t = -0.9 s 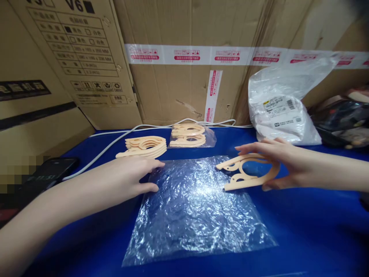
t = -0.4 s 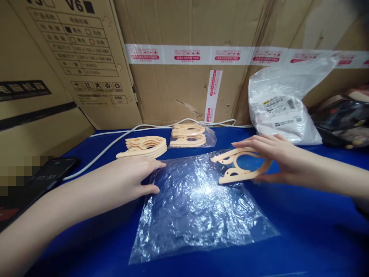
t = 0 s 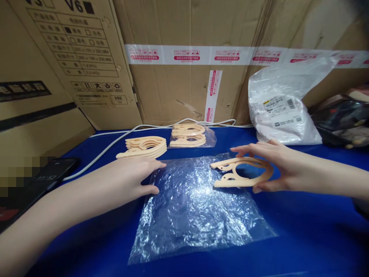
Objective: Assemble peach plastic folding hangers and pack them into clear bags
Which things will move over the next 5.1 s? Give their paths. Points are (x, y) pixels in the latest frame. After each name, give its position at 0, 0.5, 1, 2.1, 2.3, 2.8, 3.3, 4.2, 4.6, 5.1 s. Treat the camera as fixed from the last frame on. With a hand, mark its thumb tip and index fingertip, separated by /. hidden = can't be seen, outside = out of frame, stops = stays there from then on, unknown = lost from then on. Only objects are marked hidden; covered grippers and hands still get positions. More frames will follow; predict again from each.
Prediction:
peach folding hanger: (243, 172) (252, 177) (240, 173) (213, 176) (213, 176) (198, 175) (193, 170) (189, 168) stops
clear plastic bag: (199, 208) (199, 210) (198, 208) (215, 210) (215, 210) (209, 208) (203, 202) (201, 199) stops
left hand: (160, 188)/(167, 168) (159, 190)/(166, 168) (162, 190)/(169, 168) (179, 188)/(179, 163) (176, 191)/(172, 166) (176, 185)/(165, 176) (172, 179)/(154, 184) (163, 170)/(153, 176) (169, 172)/(155, 177) (169, 172)/(153, 178)
right hand: (253, 187)/(234, 154) (268, 191)/(239, 156) (251, 185)/(231, 158) (226, 191)/(218, 155) (234, 184)/(224, 148) (224, 182)/(216, 155) (225, 184)/(216, 157) (226, 190)/(211, 159) stops

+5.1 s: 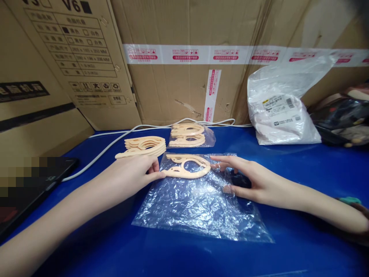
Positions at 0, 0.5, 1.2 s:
peach folding hanger: (187, 166) (194, 167) (195, 167)
clear plastic bag: (199, 198) (209, 194) (212, 195)
left hand: (167, 172)/(152, 178) (176, 184)/(159, 185) (166, 170)/(165, 144)
right hand: (225, 190)/(209, 158) (237, 193)/(216, 155) (239, 193)/(218, 157)

